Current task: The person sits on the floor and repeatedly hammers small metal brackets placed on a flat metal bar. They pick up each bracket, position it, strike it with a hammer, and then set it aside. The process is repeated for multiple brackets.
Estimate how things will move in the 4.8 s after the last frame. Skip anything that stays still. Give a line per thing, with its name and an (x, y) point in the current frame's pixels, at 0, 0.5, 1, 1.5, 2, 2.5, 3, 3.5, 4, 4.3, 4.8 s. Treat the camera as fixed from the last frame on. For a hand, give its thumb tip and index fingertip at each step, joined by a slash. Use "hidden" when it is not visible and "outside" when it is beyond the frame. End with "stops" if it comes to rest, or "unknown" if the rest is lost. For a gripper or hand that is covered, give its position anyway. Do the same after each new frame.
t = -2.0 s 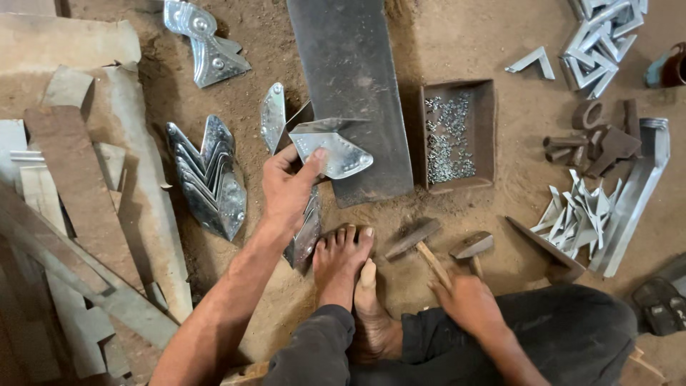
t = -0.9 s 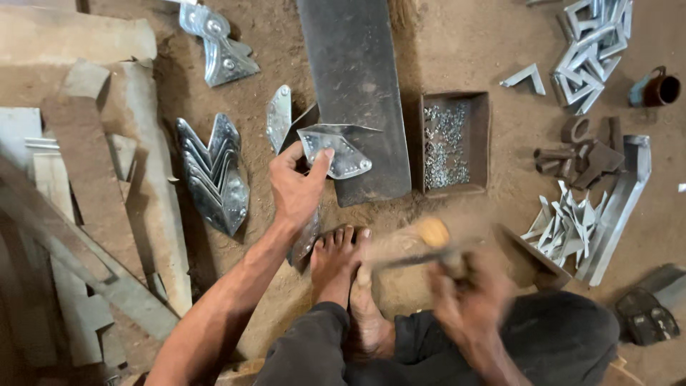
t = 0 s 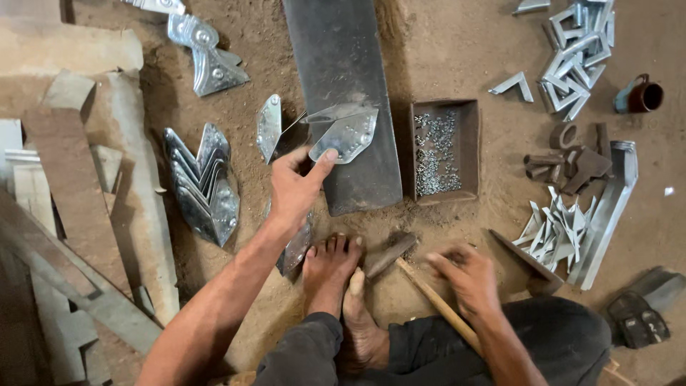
wooden-handled hammer: (416, 279) (416, 279) (423, 265) (436, 248) (396, 215) (414, 240) (397, 227) (408, 265) stops
shiny metal corner bracket: (343, 132) (328, 145) (332, 169) (329, 166) (328, 165) (331, 165) (329, 161) (288, 226) (281, 217) stops
shiny metal corner bracket: (277, 128) (277, 128) (277, 128) (277, 128) (277, 128) (277, 128) (277, 128) (277, 128) (277, 123) (252, 134) (255, 135)
left hand: (333, 155)/(324, 145) (314, 152)/(313, 155) (315, 173)/(312, 179) (314, 168)/(307, 179) (314, 168)/(308, 177) (316, 167)/(308, 175) (315, 164)/(308, 164) (298, 231)/(280, 233) (251, 154)/(277, 109) (264, 183)/(236, 114) (271, 172)/(237, 115)
right hand: (423, 248)/(426, 248) (383, 194)/(379, 182) (421, 293)/(435, 288) (426, 278)/(434, 259) (413, 262)/(415, 260) (423, 268)/(440, 263) (407, 267)/(418, 265) (452, 271)/(444, 263) (434, 267)/(429, 260) (425, 265)/(425, 257) (357, 198)/(359, 189)

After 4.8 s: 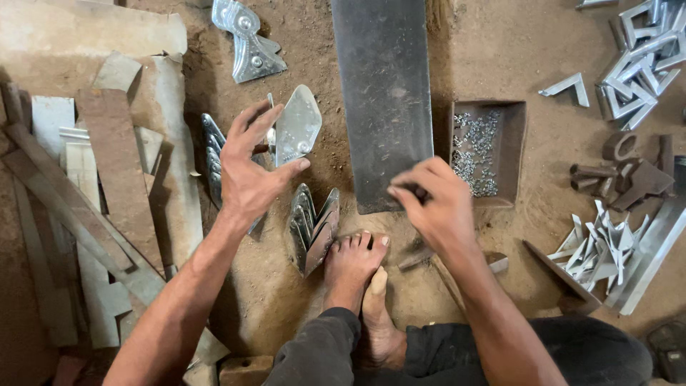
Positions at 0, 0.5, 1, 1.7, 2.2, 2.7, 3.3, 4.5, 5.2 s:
wooden-handled hammer: (437, 273) (437, 273) (437, 273) (437, 273) (444, 288) (438, 250) (467, 277) (423, 267) (463, 267)
shiny metal corner bracket: (294, 129) (305, 199) (264, 182) (228, 97) (387, 148) (399, 162) (398, 155) (355, 145) (373, 161)
shiny metal corner bracket: hidden (317, 197) (280, 182) (274, 164) stops
left hand: (308, 168)/(279, 109) (296, 261)/(293, 185) (277, 230)/(257, 143) (223, 110)/(224, 102) (369, 155)/(367, 136) (371, 181)/(380, 151) (369, 163)/(377, 138) (347, 153)/(348, 149) (362, 164)/(360, 163)
right hand: (396, 202)/(398, 193) (309, 225)/(304, 176) (261, 208)/(258, 185) (311, 247)/(313, 217) (445, 327)/(460, 335) (454, 303)/(468, 305) (459, 296)/(474, 288) (406, 197)/(409, 194) (458, 300)/(470, 295)

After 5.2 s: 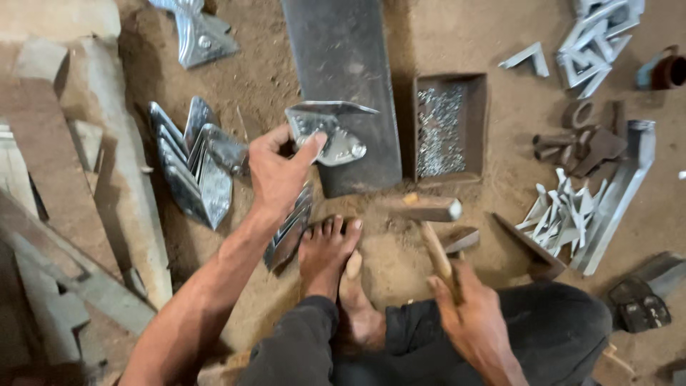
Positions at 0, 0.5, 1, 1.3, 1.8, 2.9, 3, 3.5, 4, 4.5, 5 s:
wooden-handled hammer: (431, 236) (436, 229) (481, 262) (413, 220) (424, 263) (425, 243) (419, 218) (399, 208) (549, 310) (413, 258) (413, 258)
shiny metal corner bracket: (329, 133) (328, 131) (325, 129) (326, 126) (342, 126) (331, 142) (332, 141) (331, 140) (328, 133) (278, 142) (280, 203)
shiny metal corner bracket: (227, 148) (227, 148) (227, 148) (227, 148) (227, 148) (227, 148) (227, 148) (227, 148) (227, 148) (227, 148) (244, 149)
left hand: (319, 137)/(317, 137) (318, 136)/(314, 138) (314, 136)/(314, 135) (314, 130)/(308, 117) (322, 134)/(312, 137) (315, 145)/(308, 148) (318, 144)/(308, 149) (312, 145)/(305, 148) (312, 133)/(304, 139) (302, 167)/(284, 162) (276, 178)/(233, 122)
right hand: (428, 269)/(441, 264) (426, 255)/(436, 246) (439, 271)/(426, 265) (435, 273)/(442, 263) (431, 237)/(434, 239) (424, 274)/(437, 272) (427, 271)/(436, 267) (413, 252)/(424, 250) (422, 284)/(426, 264) (460, 269)/(457, 262) (445, 250)/(444, 244)

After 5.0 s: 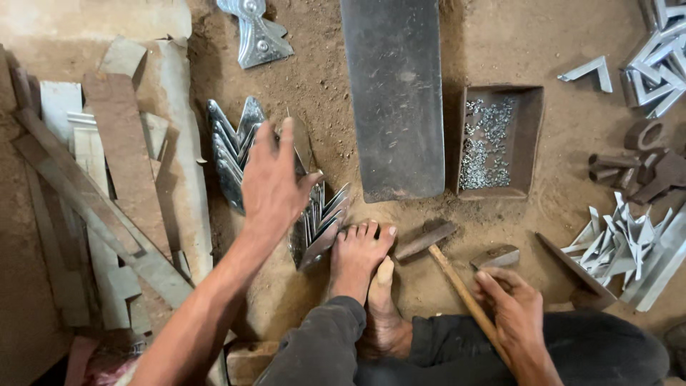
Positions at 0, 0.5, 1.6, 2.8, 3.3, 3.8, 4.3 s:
wooden-handled hammer: (448, 270) (448, 270) (445, 210) (458, 283) (458, 283) (457, 275) (443, 209)
shiny metal corner bracket: (292, 150) (345, 91) (410, 137) (395, 135) (361, 130) (376, 145) (378, 146)
left hand: (318, 179)/(284, 125) (323, 142)/(315, 54) (377, 154)/(382, 131) (385, 138)/(359, 107) (350, 133)/(352, 136) (364, 149)/(364, 149) (367, 148)/(363, 153)
right hand: (481, 265)/(480, 259) (411, 186)/(416, 168) (461, 272)/(469, 276) (493, 278)/(493, 268) (401, 181)/(412, 171) (453, 293)/(472, 292) (466, 276)/(479, 269)

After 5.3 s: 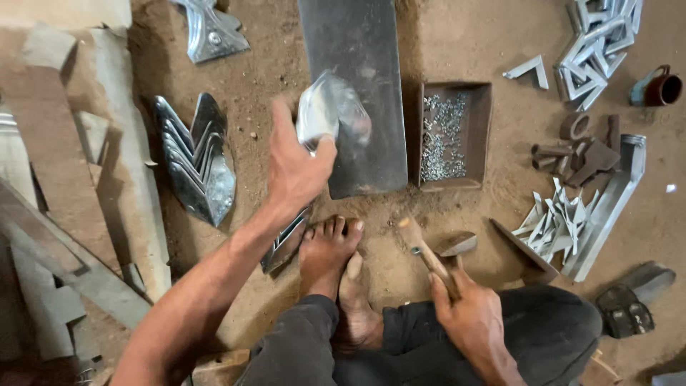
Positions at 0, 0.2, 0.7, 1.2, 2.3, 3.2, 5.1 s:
wooden-handled hammer: (427, 255) (422, 271) (422, 271) (423, 257) (466, 240) (424, 286) hidden
shiny metal corner bracket: (330, 112) (356, 122) (338, 122) (341, 141) (343, 132) (305, 209) hidden
small stack of nested metal brackets: (285, 241) (285, 241) (285, 241) (285, 241) (285, 241) (296, 229) outside
left hand: (324, 133)/(305, 112) (330, 126)/(311, 82) (320, 128)/(314, 130) (327, 145)/(322, 149) (326, 136)/(316, 144) (308, 240)/(293, 226) outside
right hand: (436, 272)/(442, 273) (455, 255)/(451, 248) (366, 174)/(377, 161) (425, 279)/(443, 279) (444, 272)/(443, 270) (432, 292)/(449, 305) unknown

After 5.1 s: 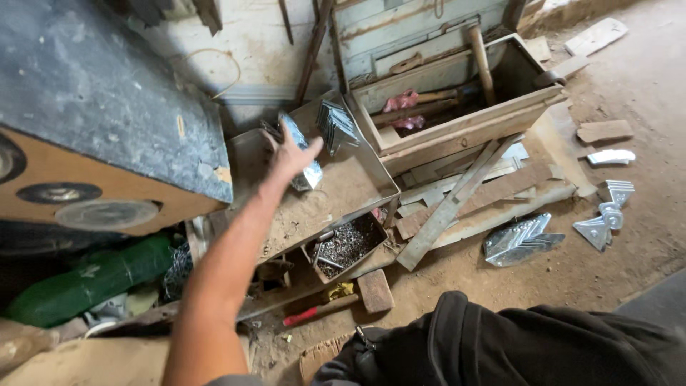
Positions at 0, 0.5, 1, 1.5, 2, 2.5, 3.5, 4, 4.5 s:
small stack of nested metal brackets: (300, 155) (306, 140) (306, 140) hidden hidden hidden hidden hidden hidden
large stack of nested metal brackets: (521, 240) (521, 240) (521, 240) (543, 243) (597, 268) (623, 254) stops
shiny metal corner bracket: hidden hidden hidden hidden hidden (564, 273) (675, 319) (662, 328) (670, 331)
left hand: (324, 124)/(274, 97) (273, 88)/(264, 96) (626, 108)/(622, 110) (561, 249)/(560, 234) (560, 294)/(599, 253) (545, 282)/(565, 259) (651, 307)/(653, 296) (639, 314)/(641, 306) (637, 315)/(660, 311)

